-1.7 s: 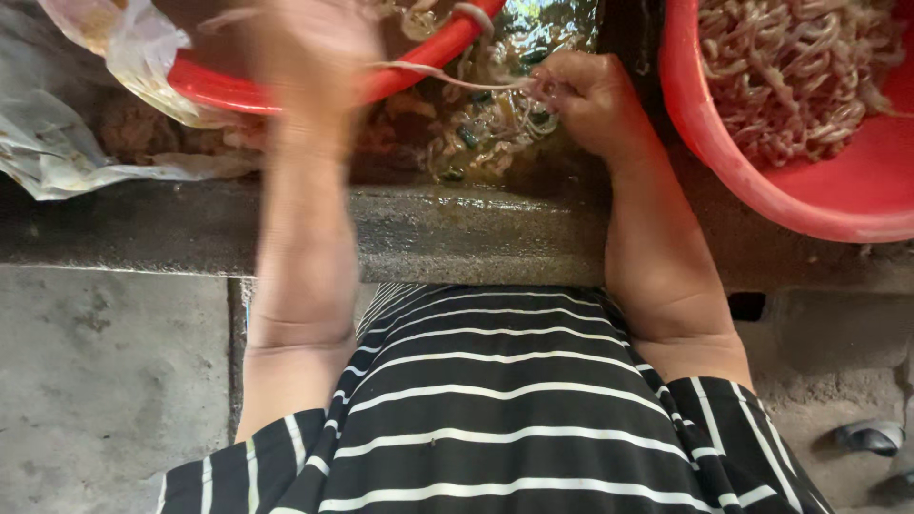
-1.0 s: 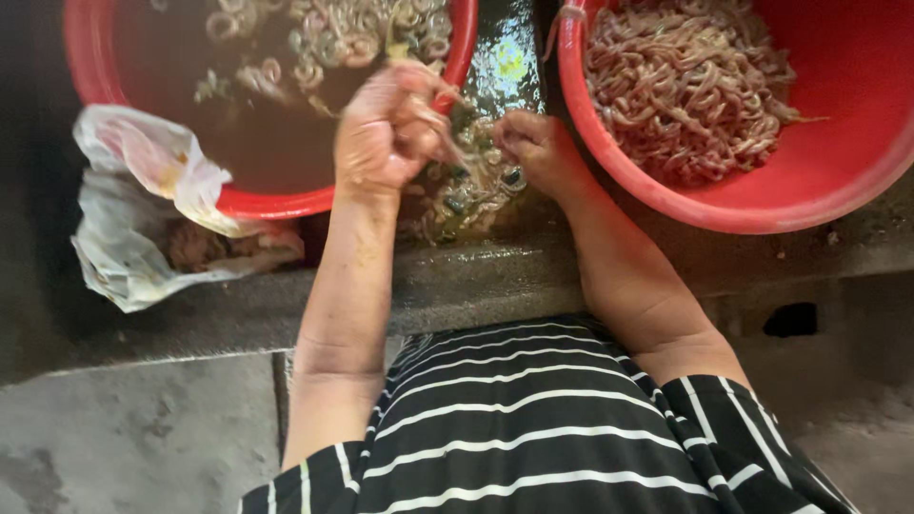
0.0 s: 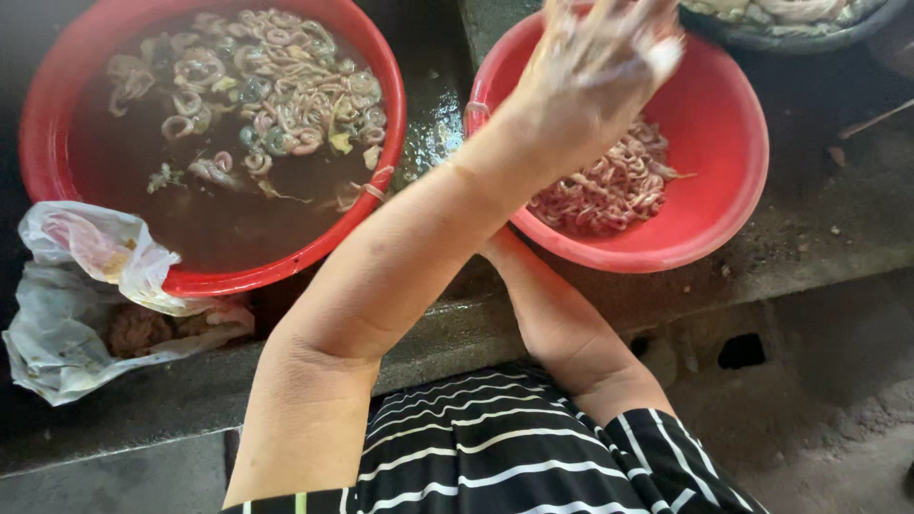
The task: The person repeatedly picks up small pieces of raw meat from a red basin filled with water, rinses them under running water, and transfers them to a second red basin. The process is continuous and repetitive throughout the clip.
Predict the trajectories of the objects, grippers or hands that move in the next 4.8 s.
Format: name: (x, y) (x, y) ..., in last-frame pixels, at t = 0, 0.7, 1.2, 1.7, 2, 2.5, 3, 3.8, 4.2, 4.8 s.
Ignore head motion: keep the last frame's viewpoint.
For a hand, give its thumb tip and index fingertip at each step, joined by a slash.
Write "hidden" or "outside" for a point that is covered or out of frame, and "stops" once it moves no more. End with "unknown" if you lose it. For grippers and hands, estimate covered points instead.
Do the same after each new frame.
pink intestine strand: hidden (435, 199) (409, 208) (359, 189) (437, 222) (375, 183) (349, 196) (350, 207) (405, 209) (405, 178)
left hand: (631, 63)/(651, 28) (419, 205)/(422, 194) (392, 197)/(400, 189) (298, 162)/(303, 147) (425, 214)/(421, 204) (312, 160)/(326, 170) (293, 166)/(303, 173) (239, 156)/(255, 164) (388, 186)/(374, 156) (363, 166)/(370, 169)
right hand: (438, 201)/(431, 191) (449, 191)/(446, 191) (426, 218)/(410, 204) (442, 213)/(438, 217) (445, 215)/(429, 209) (435, 213)/(429, 216) (441, 204)/(433, 205) (448, 218)/(433, 219) (445, 205)/(438, 207) (448, 202)/(432, 202)

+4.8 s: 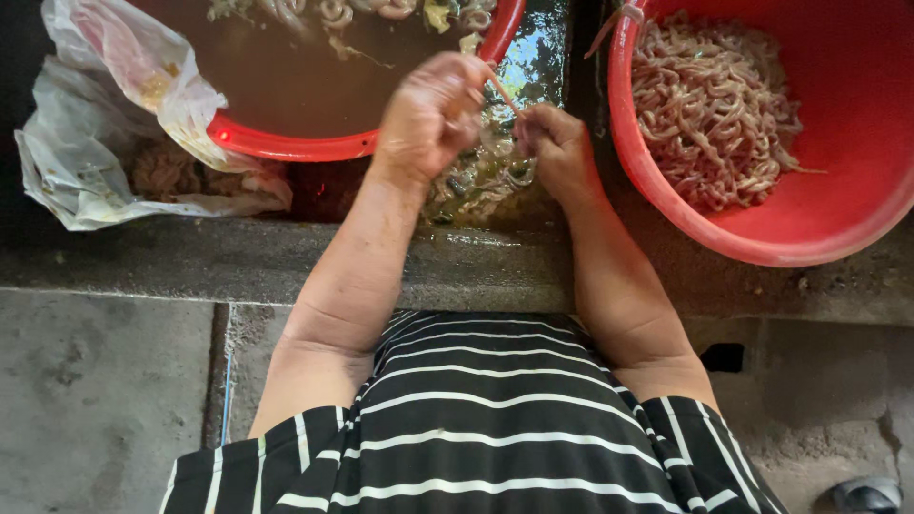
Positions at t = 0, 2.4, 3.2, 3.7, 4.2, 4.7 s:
pink intestine strand: hidden hidden (541, 127) (491, 126) (488, 122) (424, 79)
right hand: (533, 136)/(518, 132) (537, 128)/(526, 104) (543, 101)/(538, 109) (540, 112)/(537, 115) (494, 138)/(482, 108) (510, 138)/(496, 138)

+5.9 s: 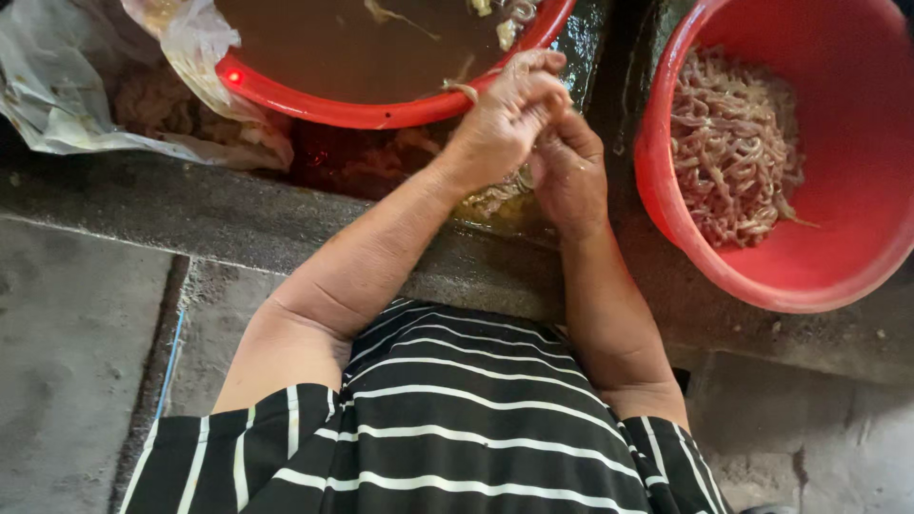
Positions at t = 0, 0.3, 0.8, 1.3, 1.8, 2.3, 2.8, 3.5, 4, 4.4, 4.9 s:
pink intestine strand: (536, 121) (489, 116) (538, 146) (740, 106) hidden hidden hidden hidden hidden hidden hidden
tangled length of intestine: hidden hidden hidden hidden hidden hidden outside (583, 124) (555, 129) (522, 109) (541, 132)
left hand: (558, 100)/(564, 99) (454, 12)/(463, 34) (543, 138)/(531, 126) (723, 114)/(793, 78) (468, 15)/outside (286, 7)/(290, 2) outside (585, 111)/(594, 94) (530, 78)/(538, 87) outside/(485, 10) (540, 113)/(534, 119)
right hand: (538, 140)/(538, 121) (532, 157)/(517, 150) (552, 136)/(538, 128) (562, 120)/(555, 105) (535, 167)/(522, 149) (530, 169)/(524, 156) (531, 164)/(526, 153) (609, 111)/(586, 89) (556, 136)/(553, 121) (525, 147)/(517, 143) (554, 142)/(546, 122)

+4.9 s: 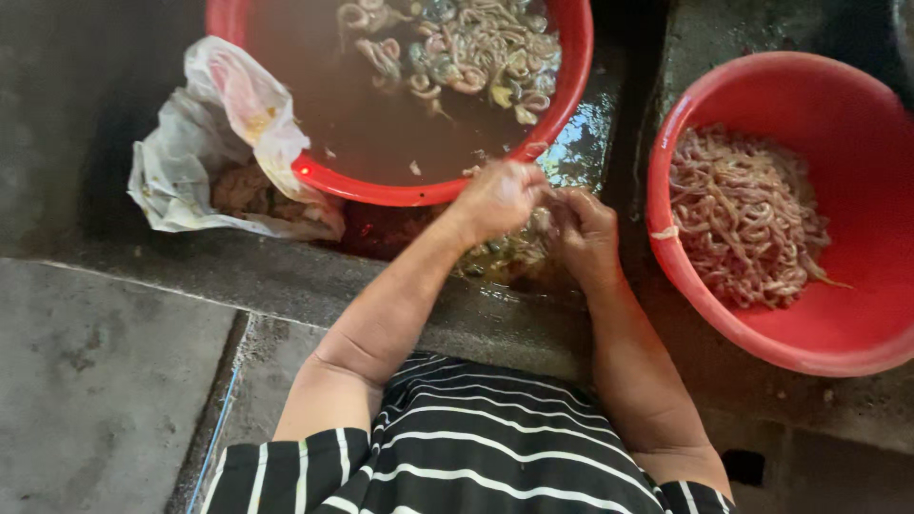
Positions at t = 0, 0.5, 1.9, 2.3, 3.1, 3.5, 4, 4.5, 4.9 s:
tangled length of intestine: (547, 207) (564, 217) (575, 216) (559, 190) (540, 173) (525, 171) (544, 196) (560, 186) (564, 202)
left hand: (544, 192)/(539, 196) (549, 191)/(577, 155) (580, 215)/(578, 179) (482, 91)/(485, 86) (490, 73)/(491, 97) (484, 54)/(485, 72) (505, 107)/(510, 69) (551, 171)/(560, 174) (549, 178)/(556, 174)
right hand: (560, 214)/(551, 198) (571, 209)/(561, 199) (587, 190)/(590, 187) (604, 183)/(597, 190) (594, 188)/(591, 190) (562, 213)/(559, 210) (557, 209)/(550, 205) (571, 204)/(570, 204) (573, 225)/(564, 222)

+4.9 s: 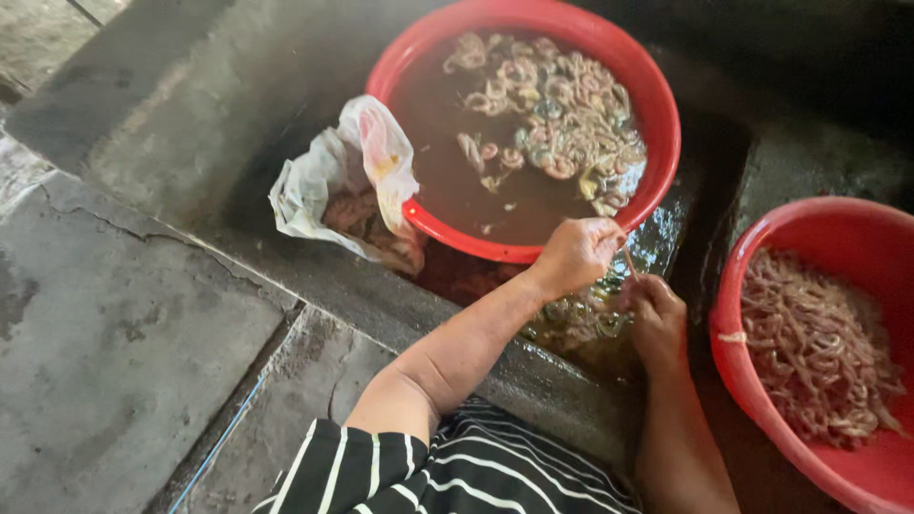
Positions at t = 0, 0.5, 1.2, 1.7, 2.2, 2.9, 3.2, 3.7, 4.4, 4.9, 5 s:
tangled length of intestine: (628, 268) (624, 277) (620, 264) (614, 277) (622, 275) (632, 257) (631, 268) (591, 241) (631, 252) (621, 280) (621, 272)
left hand: (620, 243)/(627, 241) (622, 265)/(612, 272) (624, 236)/(628, 242) (625, 239)/(638, 215) (631, 259)/(630, 271) (647, 268)/(653, 262) (637, 239)/(645, 246) (514, 128)/(519, 133) (610, 220)/(609, 236) (626, 280)/(622, 283) (619, 265)/(617, 274)
right hand: (632, 292)/(624, 288) (633, 281)/(629, 268) (627, 286)/(631, 261) (627, 277)/(618, 261) (635, 275)/(633, 272) (633, 268)/(639, 247) (629, 274)/(624, 268) (639, 288)/(631, 284) (635, 279)/(630, 278) stops

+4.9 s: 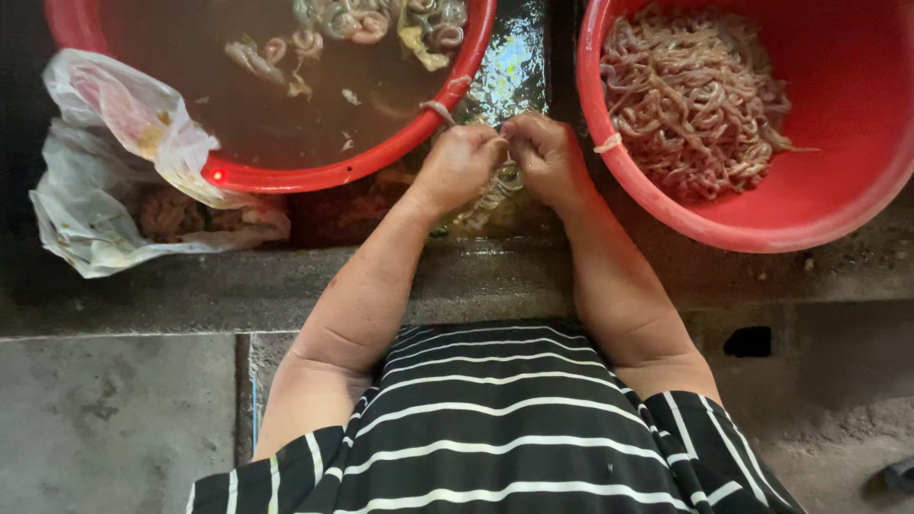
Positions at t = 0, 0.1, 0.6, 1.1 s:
tangled length of intestine: (503, 146) (499, 138) (507, 127) (460, 96)
left hand: (507, 144)/(507, 148) (490, 131)/(493, 143) (504, 116)/(517, 106) (387, 50)/(402, 73)

